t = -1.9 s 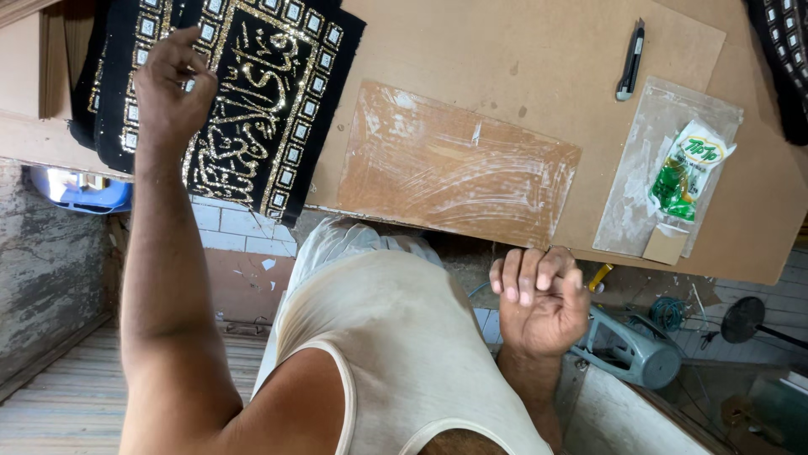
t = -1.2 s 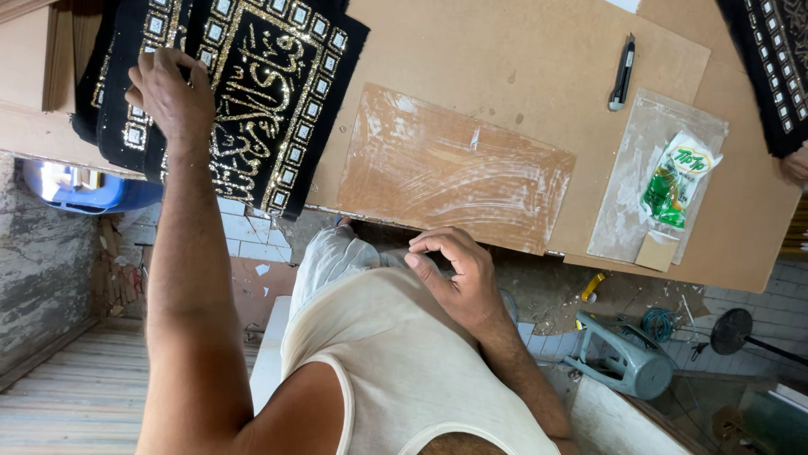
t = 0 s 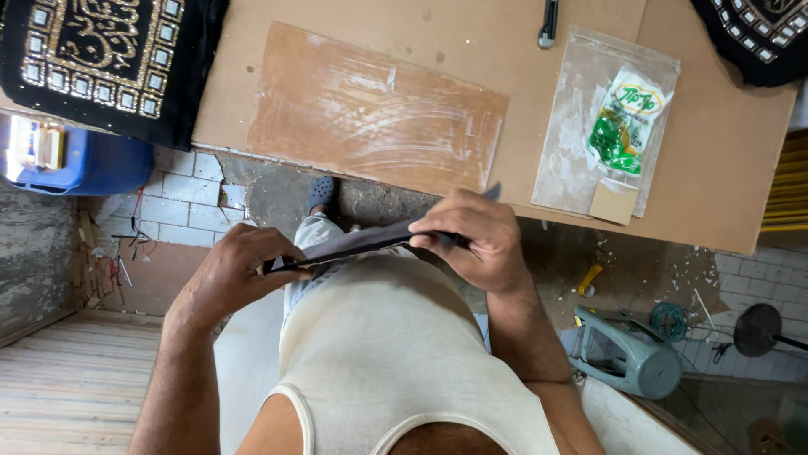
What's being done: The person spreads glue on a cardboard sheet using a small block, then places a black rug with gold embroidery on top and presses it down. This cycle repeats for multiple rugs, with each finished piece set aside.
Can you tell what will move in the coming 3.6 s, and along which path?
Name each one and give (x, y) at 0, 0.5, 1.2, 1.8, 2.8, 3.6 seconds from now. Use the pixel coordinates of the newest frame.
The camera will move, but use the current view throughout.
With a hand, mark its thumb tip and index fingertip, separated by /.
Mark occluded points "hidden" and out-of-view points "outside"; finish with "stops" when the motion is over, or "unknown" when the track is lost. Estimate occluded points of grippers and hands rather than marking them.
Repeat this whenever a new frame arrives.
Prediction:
black rug with gold embroidery: (366, 243) (433, 262) (361, 187) (385, 166) (388, 161) (396, 163)
left hand: (308, 276)/(302, 256) (325, 234)/(326, 224) (229, 126)/(226, 120) (293, 69)/(284, 59) (286, 58)/(280, 52) (289, 57)/(283, 62)
right hand: (410, 241)/(416, 225) (529, 281)/(550, 275) (516, 197)/(519, 194) (522, 134)/(525, 134) (536, 141)/(541, 137) (541, 146)/(546, 143)

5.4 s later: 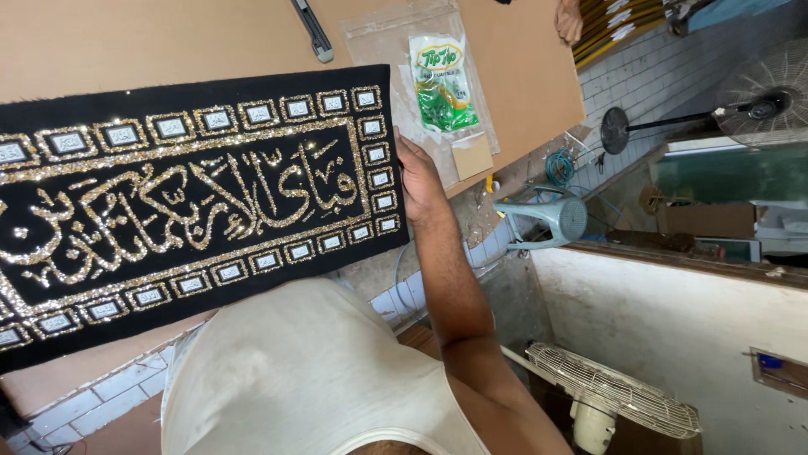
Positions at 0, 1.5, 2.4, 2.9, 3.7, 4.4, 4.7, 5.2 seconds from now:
black rug with gold embroidery: (177, 212) (184, 200) (182, 198) (188, 190) (218, 238) (242, 262) (260, 271) (254, 250)
right hand: (398, 133)/(376, 131) (376, 128)/(367, 129) (219, 217)/(229, 140) (284, 143)/(321, 82) (329, 258)/(319, 208) (352, 270)/(334, 231) (366, 283)/(376, 220) (566, 204)/(584, 199)

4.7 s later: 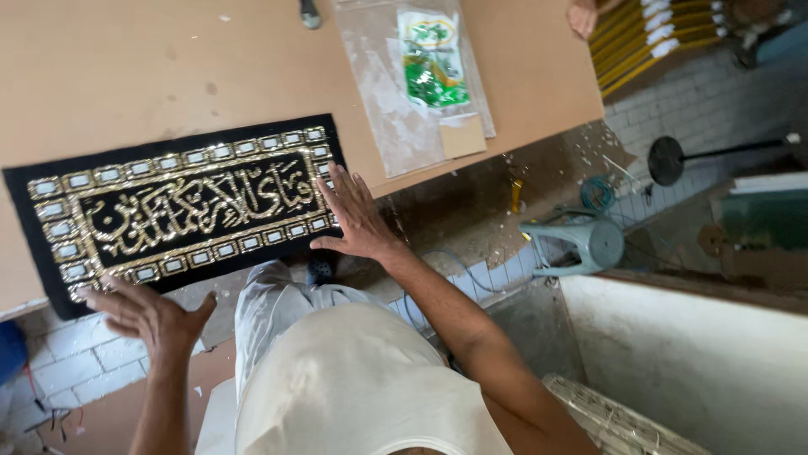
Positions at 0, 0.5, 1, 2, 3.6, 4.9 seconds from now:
black rug with gold embroidery: (192, 210) (200, 197) (142, 52) outside outside hidden
rectangular cardboard sheet: hidden hidden hidden hidden (41, 45) (202, 155)
small tan spreader block: (462, 136) (462, 136) (462, 136) (462, 136) (468, 135) (430, 43)
green and white glue pouch: (432, 61) (432, 61) (432, 61) (432, 61) (432, 61) (414, 81)
left hand: (211, 295)/(114, 280) (203, 263)/(206, 264) (112, 145)/(106, 145) outside (112, 66)/(139, 33) (455, 24)/(413, 38)
right hand: (313, 248)/(323, 179) (514, 167)/(533, 160) (494, 126)/(500, 121) (443, 115)/(478, 100) (462, 124)/(479, 144) (414, 46)/(408, 39)

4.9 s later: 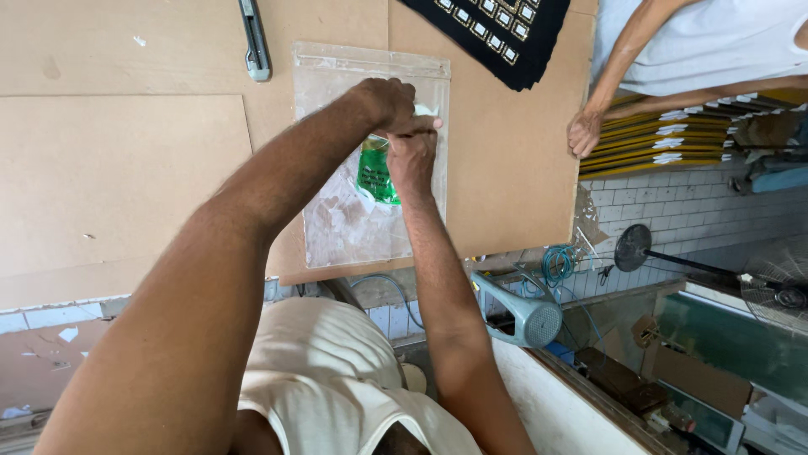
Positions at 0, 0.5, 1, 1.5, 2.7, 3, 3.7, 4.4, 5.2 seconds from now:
rectangular cardboard sheet: (107, 174) (107, 174) (107, 174) (107, 174) (107, 174) (93, 163) (178, 198) (162, 195) (70, 172)
small tan spreader block: (414, 125) (408, 141) (370, 171) (364, 185) (340, 246) (290, 291) (67, 312) (78, 320) (126, 298)
green and white glue pouch: (380, 167) (381, 167) (400, 150) (400, 151) (397, 167) stops
left hand: (442, 127)/(396, 115) (437, 147)/(400, 116) (424, 131)/(393, 104) (421, 119)/(390, 98) unknown
right hand: (392, 128)/(387, 119) (386, 149)/(385, 143) (385, 184)/(377, 167) (382, 201)/(373, 185) (342, 255)/(342, 242) (287, 312)/(287, 295) (77, 336)/(45, 321) (67, 348)/(78, 331) (116, 331)/(109, 314)

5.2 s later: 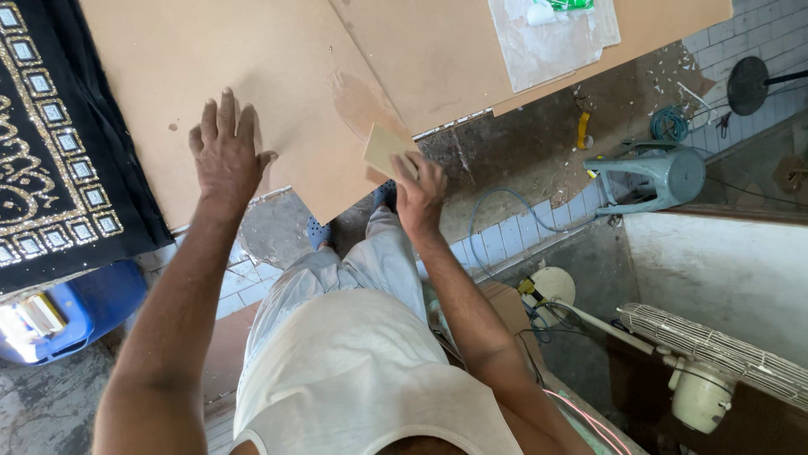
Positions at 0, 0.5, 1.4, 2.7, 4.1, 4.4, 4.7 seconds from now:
rectangular cardboard sheet: (300, 88) (300, 89) (307, 76) (337, 109) stops
small tan spreader block: (390, 153) (401, 140) (405, 176) (407, 168) (307, 125) (324, 108) (268, 157)
left hand: (275, 157)/(248, 111) (281, 156)/(246, 101) (301, 160)/(267, 112) (236, 166)/(205, 97) (224, 153)/(196, 96) stops
right hand: (395, 177)/(393, 155) (399, 166)/(399, 158) (416, 185)/(413, 183) (422, 180)/(412, 165) (320, 142)/(312, 121) (336, 132)/(340, 136) (292, 183)/(273, 163)

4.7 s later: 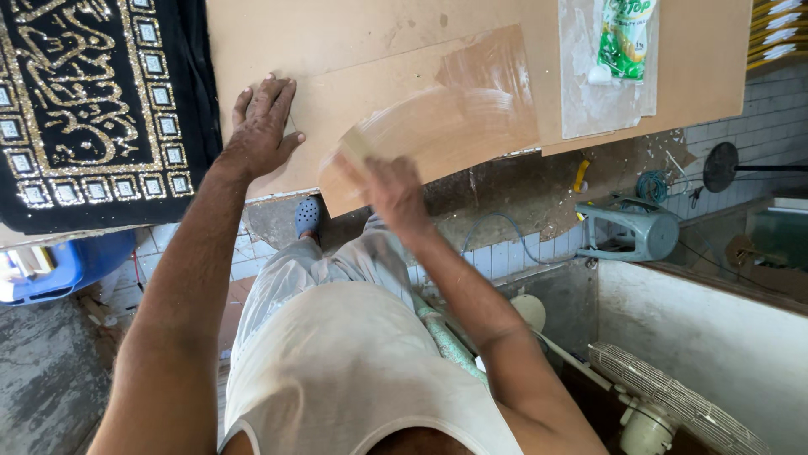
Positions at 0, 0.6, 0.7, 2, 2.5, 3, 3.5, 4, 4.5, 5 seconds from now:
rectangular cardboard sheet: (414, 116) (403, 115) (392, 99) (383, 84) (393, 78) (444, 112) (397, 110) (403, 112) (401, 106) (401, 105)
small tan spreader block: (355, 152) (404, 199) (443, 190) (397, 156) (446, 201) (525, 184) (505, 128) (508, 143) (430, 146) (399, 182)
left hand: (307, 136)/(294, 74) (303, 140)/(279, 120) (318, 170)/(306, 179) (324, 129)/(337, 100) (330, 147)/(348, 113) (371, 137)/(322, 85) (337, 198)/(295, 156) (333, 196)/(301, 154) (334, 193)/(297, 150) (334, 194)/(292, 150)
right hand: (369, 180)/(360, 158) (416, 211)/(412, 199) (451, 203)/(448, 191) (401, 177)/(403, 157) (455, 212)/(450, 205) (537, 192)/(527, 187) (515, 150)/(516, 134) (501, 162)/(503, 148) (453, 165)/(447, 149) (422, 192)/(415, 188)

